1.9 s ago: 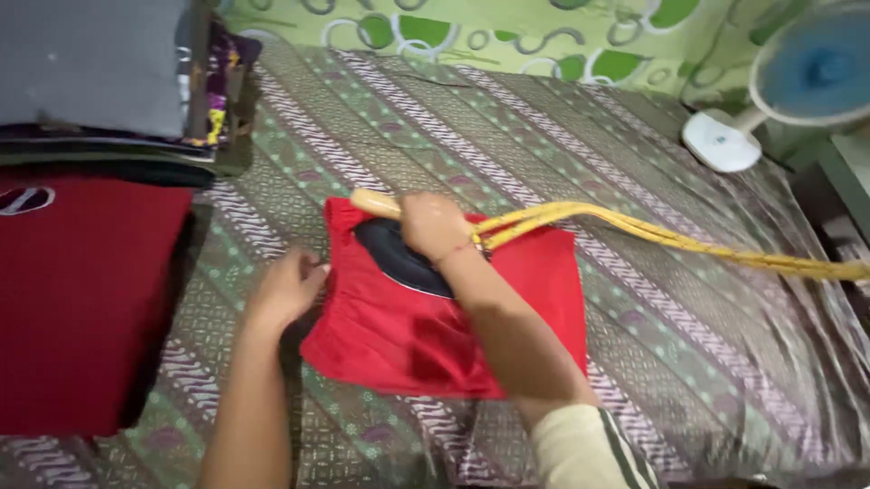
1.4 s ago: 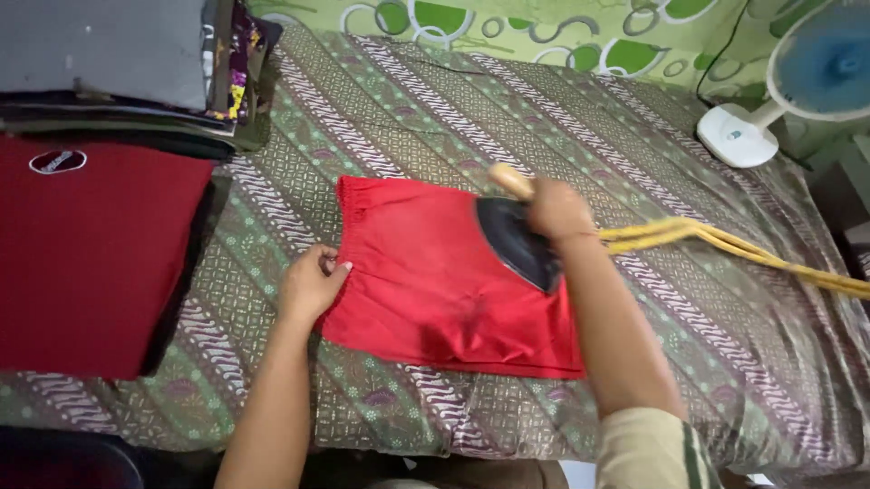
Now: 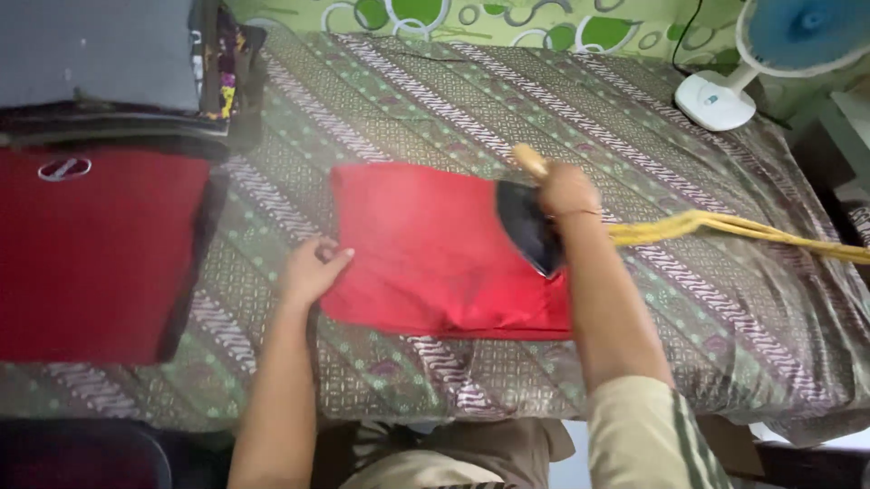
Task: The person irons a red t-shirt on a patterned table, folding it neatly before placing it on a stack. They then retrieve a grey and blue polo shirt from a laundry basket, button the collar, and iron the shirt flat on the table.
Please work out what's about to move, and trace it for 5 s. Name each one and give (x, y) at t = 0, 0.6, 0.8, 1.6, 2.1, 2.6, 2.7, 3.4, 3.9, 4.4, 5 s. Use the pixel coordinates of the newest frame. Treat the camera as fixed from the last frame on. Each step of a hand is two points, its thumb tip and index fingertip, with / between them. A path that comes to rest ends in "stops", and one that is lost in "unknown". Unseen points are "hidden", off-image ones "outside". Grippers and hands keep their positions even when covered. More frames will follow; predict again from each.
red shorts: (449, 254) (443, 257) (430, 261) (441, 247) (448, 246) (451, 235) (448, 243) (455, 251) (448, 244) (466, 244) (444, 247)
black iron with wooden handle: (533, 220) (527, 262) (477, 248) (517, 244) (561, 296) (460, 297) (441, 289) (568, 299) (505, 319) (394, 306) (521, 313)
left hand: (349, 256)/(335, 251) (335, 251)/(331, 245) (338, 250)/(334, 246) (317, 256)/(310, 261) (343, 266)/(331, 264) (340, 274)/(323, 268) (339, 298)/(324, 288) (326, 316)/(327, 309) (312, 312)/(313, 294) (249, 286)/(246, 266) (300, 270)/(294, 261)
right hand: (550, 185)/(549, 181) (543, 241)/(534, 231) (485, 228)/(480, 217) (529, 207)/(526, 201) (579, 275)/(572, 260) (471, 268)/(469, 263) (445, 257)/(441, 252) (594, 282)/(587, 262) (518, 303)/(519, 294) (389, 274)/(392, 274) (539, 281)/(532, 281)

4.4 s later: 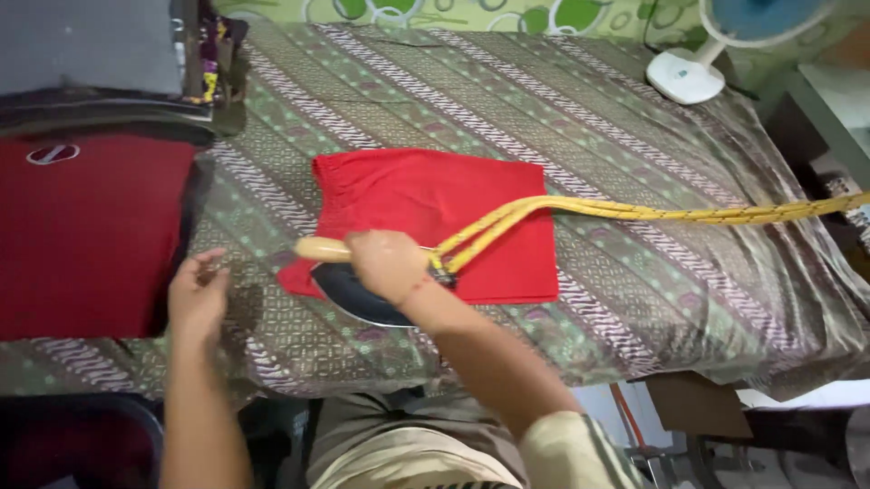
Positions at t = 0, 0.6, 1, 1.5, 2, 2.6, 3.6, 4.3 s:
red shorts: (435, 224) (416, 229) (420, 231) (419, 232) (413, 231) (415, 239) (415, 240) (413, 247)
black iron with wooden handle: (367, 285) (491, 290) (528, 222) (523, 194) (521, 293) (482, 178) (503, 254) (430, 212)
left hand: (226, 273)/(222, 253) (276, 257)/(270, 248) (280, 248)/(273, 243) (290, 259)/(282, 255) (293, 262)/(286, 257) (297, 270)/(292, 260) (350, 208)/(341, 193) (326, 191)/(315, 175)
right hand: (361, 254)/(364, 255) (506, 258)/(501, 259) (552, 192)/(554, 193) (544, 163)/(548, 166) (541, 275)/(542, 262) (498, 143)/(499, 147) (523, 230)/(524, 220) (435, 189)/(430, 184)

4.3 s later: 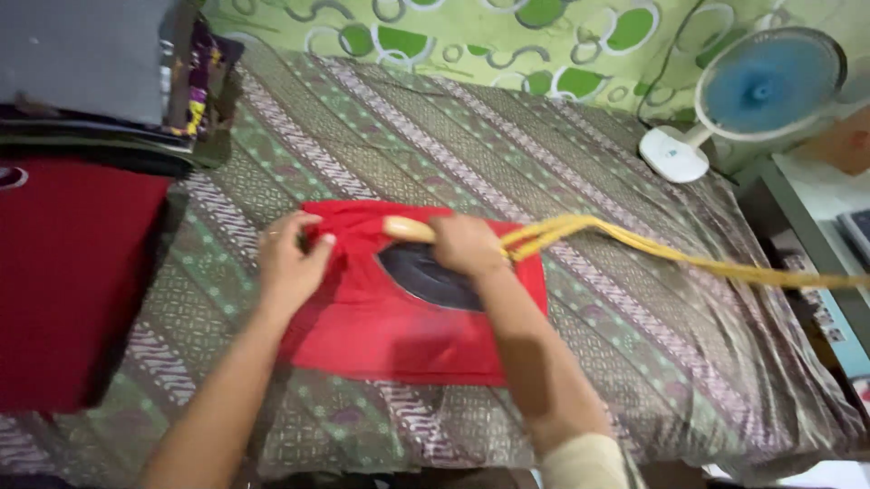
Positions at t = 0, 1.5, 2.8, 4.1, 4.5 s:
red shorts: (415, 306) (399, 306) (423, 284) stops
black iron with wooden handle: (435, 268) (433, 301) (533, 252) (682, 349) (682, 349)
left hand: (328, 241)/(318, 223) (275, 303)/(273, 312) (418, 372)/(419, 356) (524, 372)/(525, 356) (531, 353)/(528, 348)
right hand: (443, 245)/(437, 237) (445, 274)/(440, 261) (549, 225)/(556, 218) (572, 388)/(572, 382) (548, 382)/(552, 372)

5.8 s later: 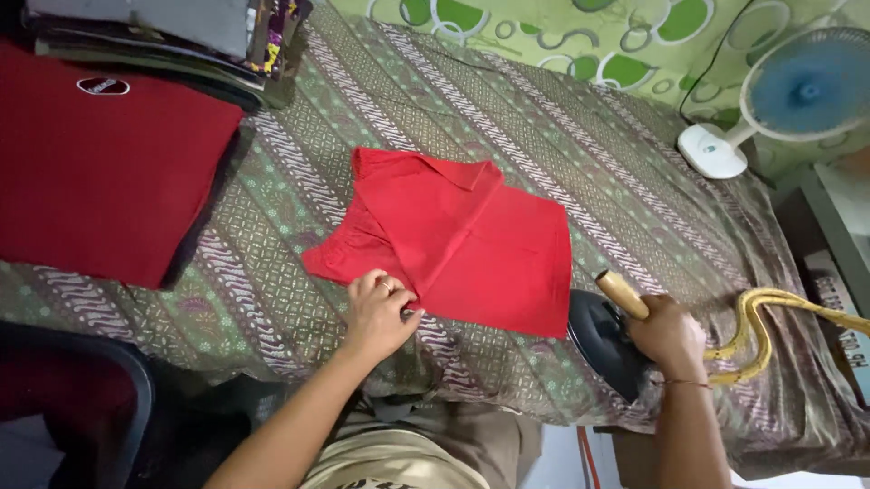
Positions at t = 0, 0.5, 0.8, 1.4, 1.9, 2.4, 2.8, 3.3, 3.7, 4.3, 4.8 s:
black iron with wooden handle: (614, 337) (555, 320) (509, 291) (498, 286) (395, 314) (527, 277) (524, 285) (531, 282) (521, 226) (466, 189) (488, 202)
left hand: (420, 312)/(414, 301) (423, 312)/(418, 304) (415, 279)/(411, 277) (421, 220)/(419, 220) (338, 209)/(336, 203) (390, 194)/(385, 181) (459, 187)/(452, 167) (492, 179)/(490, 176) (434, 253)/(431, 231) (440, 292)/(444, 276) (466, 268)/(474, 259)
right hand: (629, 322)/(635, 307) (593, 322)/(601, 304) (529, 280)/(526, 268) (515, 268)/(512, 256) (402, 280)/(401, 283) (551, 260)/(556, 251) (545, 265)/(550, 256) (551, 267)/(551, 255) (537, 196)/(537, 200) (471, 167)/(467, 160) (498, 179)/(495, 176)

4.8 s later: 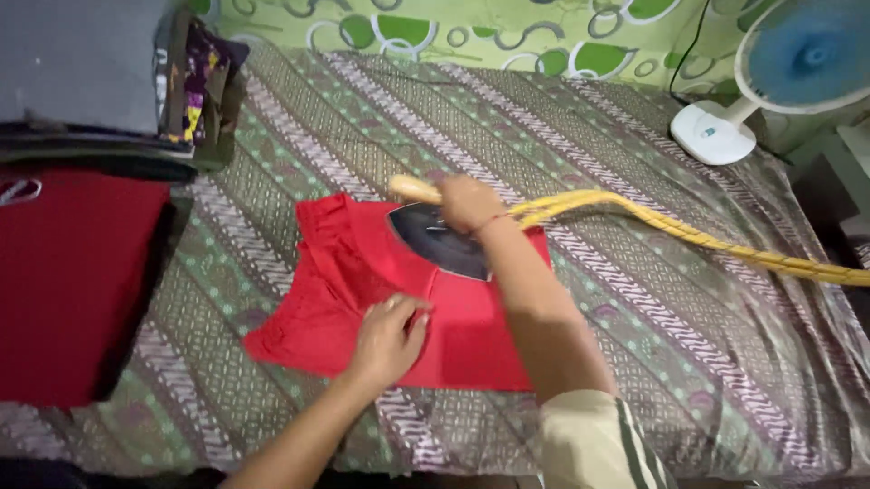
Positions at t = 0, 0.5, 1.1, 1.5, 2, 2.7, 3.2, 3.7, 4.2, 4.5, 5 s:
red shorts: (415, 299) (411, 292) (413, 288) (426, 277) (413, 277) (420, 299) (425, 301) (416, 381) (408, 299) (403, 268) (396, 263)
black iron with wooden handle: (442, 234) (575, 254) (616, 265) stops
left hand: (422, 322)/(429, 310) (359, 294)/(370, 263) (328, 273)/(326, 267) (531, 385)/(519, 324) (315, 341)/(314, 315) (263, 340)/(254, 312) (268, 352)/(275, 328) (162, 402)/(138, 311) (266, 200)/(260, 193) (296, 187)/(263, 168) (271, 291)/(246, 288)
right hand: (450, 205)/(448, 200) (605, 224)/(608, 216) (456, 269)/(464, 266) (546, 201)/(556, 193) (539, 357)/(545, 345) (559, 391)/(553, 365) (570, 383)/(566, 374) (701, 391)/(704, 381) (556, 237)/(552, 235) (530, 216)/(532, 203) (512, 334)/(527, 334)

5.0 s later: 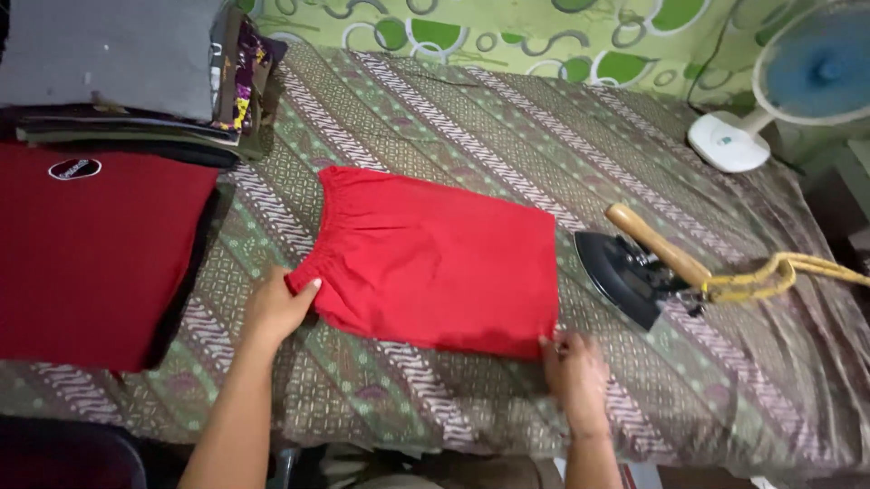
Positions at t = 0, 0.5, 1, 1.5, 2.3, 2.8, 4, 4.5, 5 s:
red shorts: (435, 265) (438, 275) (438, 285) (445, 281) (437, 282) (444, 280) (438, 286) (427, 279) (427, 276)
black iron with wooden handle: (631, 272) (631, 272) (631, 272) (631, 272) (622, 306) (624, 317) (390, 352) (476, 346) (523, 274)
left hand: (316, 286)/(292, 283) (317, 288)/(295, 267) (520, 386)/(528, 360) (516, 281)/(516, 283) (360, 343)/(343, 333) (386, 349)/(381, 331) (301, 278)/(305, 267) (341, 266)/(341, 252) (378, 217)/(357, 209)
right hand: (543, 339)/(558, 341) (564, 344)/(587, 331) (609, 339)/(625, 322) (690, 309)/(702, 301) (639, 284)/(647, 273) (654, 300)/(661, 283) (386, 315)/(391, 315) (483, 300)/(488, 305) (549, 232)/(548, 240)

